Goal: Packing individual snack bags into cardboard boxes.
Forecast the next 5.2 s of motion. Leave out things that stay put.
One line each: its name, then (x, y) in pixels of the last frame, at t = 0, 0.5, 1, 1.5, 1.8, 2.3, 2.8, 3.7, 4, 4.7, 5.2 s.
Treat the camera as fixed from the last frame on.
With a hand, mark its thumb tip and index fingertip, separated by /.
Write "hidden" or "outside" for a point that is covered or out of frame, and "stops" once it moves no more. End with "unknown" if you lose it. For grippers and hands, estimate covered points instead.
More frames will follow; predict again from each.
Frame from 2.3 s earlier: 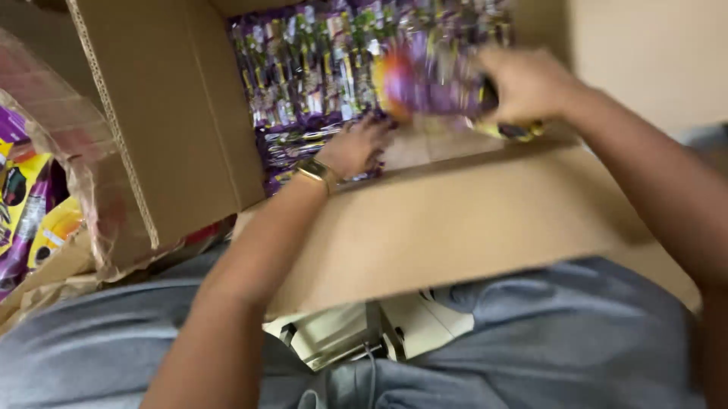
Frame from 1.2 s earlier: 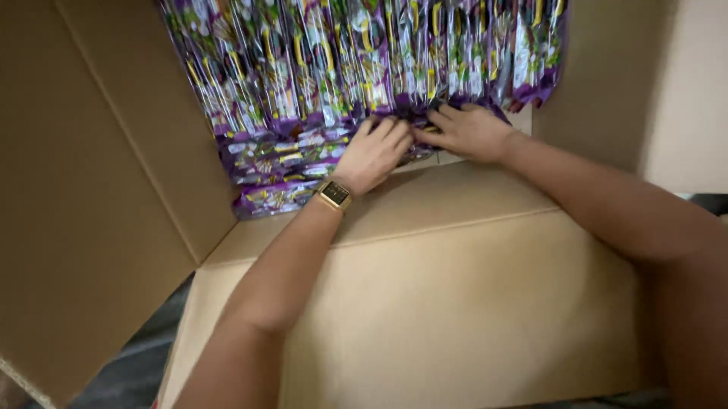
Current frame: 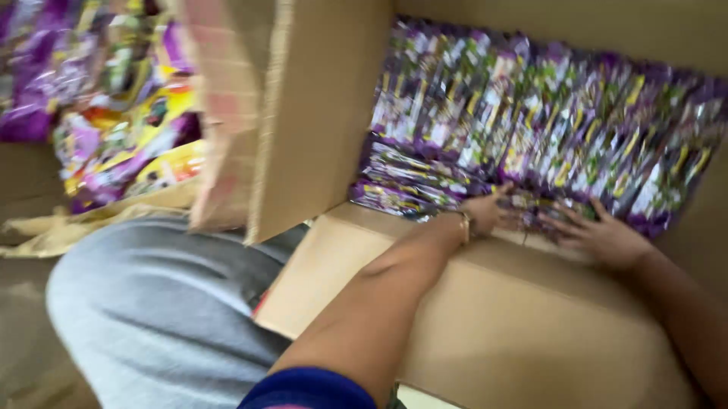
bunch of purple and yellow snack bags: (544, 211) (559, 231) stops
bunch of purple and yellow snack bags: hidden (43, 39) (61, 32) outside outside outside (635, 271) (602, 281) (590, 267) (576, 267) (592, 267)
left hand: (488, 233)/(508, 233) (175, 44)/(151, 3) (85, 86)/(26, 53) (17, 74)/outside (94, 77)/(56, 17) (512, 376)/(613, 279) (546, 255)/(596, 210) (500, 230)/(516, 226) (505, 230)/(520, 227) (516, 233)/(540, 236) (519, 271)/(542, 244)
right hand: (584, 260)/(545, 242) (558, 200)/(537, 175) (159, 50)/(128, 19) (173, 49)/(131, 25) (148, 93)/(103, 73) (601, 373)/(605, 326) (647, 298)/(622, 234) (616, 312)/(588, 252) (592, 296)/(579, 248) (594, 294)/(578, 257) (593, 282)/(577, 252)

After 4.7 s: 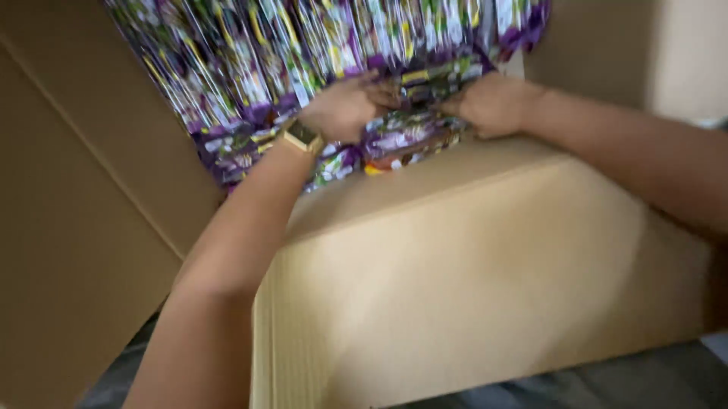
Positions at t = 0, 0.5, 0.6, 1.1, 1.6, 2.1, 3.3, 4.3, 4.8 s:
bunch of purple and yellow snack bags: (427, 134) (434, 127) (436, 131) (439, 133) (438, 128) (441, 125) (462, 125) stops
left hand: (366, 130)/(391, 115) (398, 164)/(399, 121) (395, 160)/(401, 115) (403, 163)/(406, 126) (402, 163)/(405, 115) (394, 145)/(405, 102) (418, 155)/(410, 85) (417, 7)/outside outside
right hand: (477, 135)/(443, 107) (469, 123)/(438, 103) (468, 122)/(438, 104) (494, 133)/(451, 106) (486, 119)/(454, 103) (481, 114)/(447, 99) (460, 136)/(422, 99) (416, 156)/(381, 127) outside

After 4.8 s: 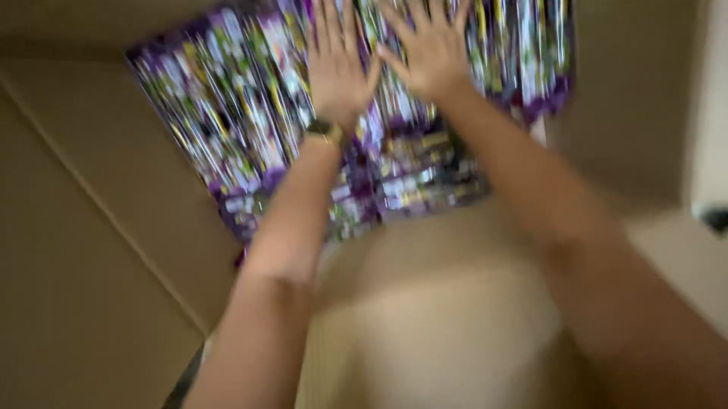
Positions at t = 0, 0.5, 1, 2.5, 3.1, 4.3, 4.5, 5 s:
left hand: (381, 47)/outside (333, 52)/(309, 2) (373, 276)/(369, 221) outside outside (140, 405)/(241, 349) outside/(165, 401) (272, 358)/(218, 285)
right hand: (372, 35)/outside (456, 11)/(477, 9) (405, 175)/(365, 149) outside outside (415, 344)/(331, 296) (487, 302)/(345, 288) (338, 344)/(371, 260)

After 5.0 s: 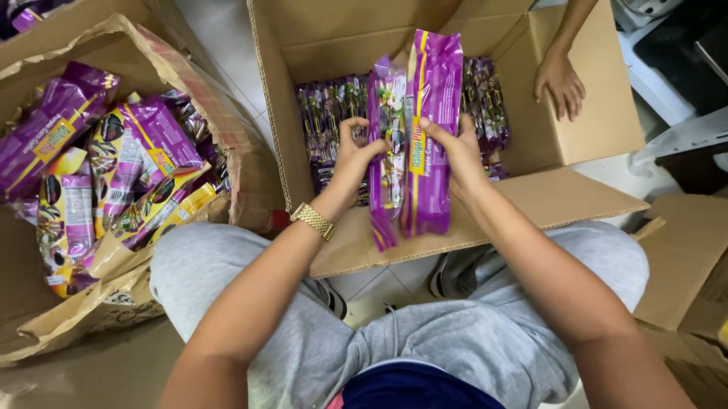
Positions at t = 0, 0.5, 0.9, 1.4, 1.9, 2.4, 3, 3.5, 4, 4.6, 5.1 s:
bunch of purple and yellow snack bags: (415, 136) (405, 130) (381, 121) (359, 137) (325, 124) (306, 134) (324, 137) stops
bunch of purple and yellow snack bags: hidden hidden hidden hidden hidden hidden outside (8, 236) outside (357, 168) (433, 158)
left hand: (388, 146)/(367, 122) (384, 145)/(364, 102) (381, 125)/(337, 96) (362, 153)/(336, 138) (371, 212)/(371, 202) (371, 221)/(368, 208) (173, 176)/(177, 159) (15, 271)/outside outside (308, 170)/(332, 148) (411, 148)/(408, 141)
right hand: (426, 124)/(435, 113) (445, 109)/(428, 101) (389, 119)/(391, 79) (354, 136)/(363, 106) (314, 124)/(321, 98) (301, 134)/(295, 107) (287, 139)/(279, 121) (133, 275)/(97, 236) (135, 208)/(86, 146) (395, 138)/(375, 150) (425, 162)/(445, 122)

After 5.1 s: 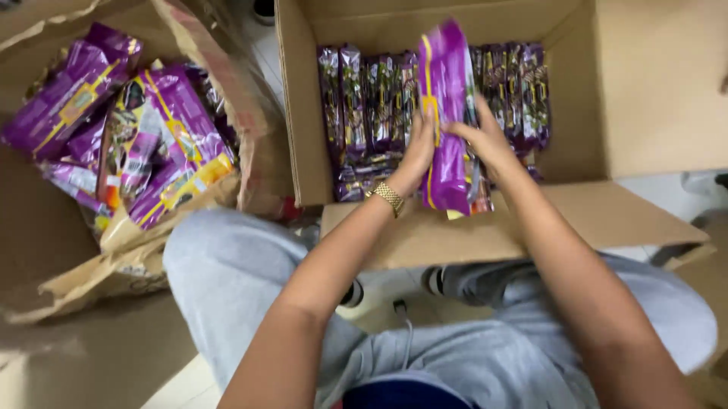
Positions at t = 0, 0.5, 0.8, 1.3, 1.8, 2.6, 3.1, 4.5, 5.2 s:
bunch of purple and yellow snack bags: (453, 123) (394, 86) (379, 77) (387, 81) (396, 99) stops
bunch of purple and yellow snack bags: hidden hidden hidden hidden (95, 144) (123, 109) (193, 96) (444, 95) (442, 100)
left hand: (431, 110)/(431, 102) (362, 119)/(351, 99) (378, 123)/(362, 96) (374, 133)/(363, 109) (239, 128)/(240, 108) (66, 181)/(86, 174) (85, 122)/(110, 87) (431, 147)/(428, 116) (431, 148)/(427, 119)
right hand: (445, 127)/(474, 81) (365, 108)/(387, 75) (359, 97)/(373, 70) (356, 92)/(363, 64) (365, 53)/(364, 39) (176, 64)/(160, 9) (229, 46)/(204, 55) (440, 109)/(456, 68) (424, 103)/(436, 74)

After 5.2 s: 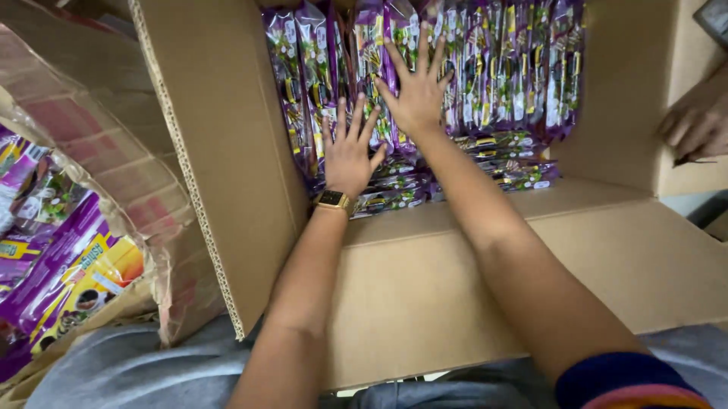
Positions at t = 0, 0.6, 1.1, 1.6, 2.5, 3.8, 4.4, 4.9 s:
bunch of purple and yellow snack bags: (407, 62) (412, 49) (430, 65) stops
bunch of purple and yellow snack bags: hidden hidden outside outside (293, 281) (591, 105) (527, 71) (525, 64)
left hand: (386, 146)/(378, 108) (401, 200)/(401, 184) outside outside (130, 315)/(180, 249) (507, 138)/(500, 118) (482, 125)/(484, 85) (493, 147)/(544, 140)
right hand: (373, 84)/(388, 42) (361, 72)/(381, 20) outside outside (373, 313)/(268, 265) (578, 115)/(612, 52) (496, 90)/(521, 31) (510, 49)/(545, 2)

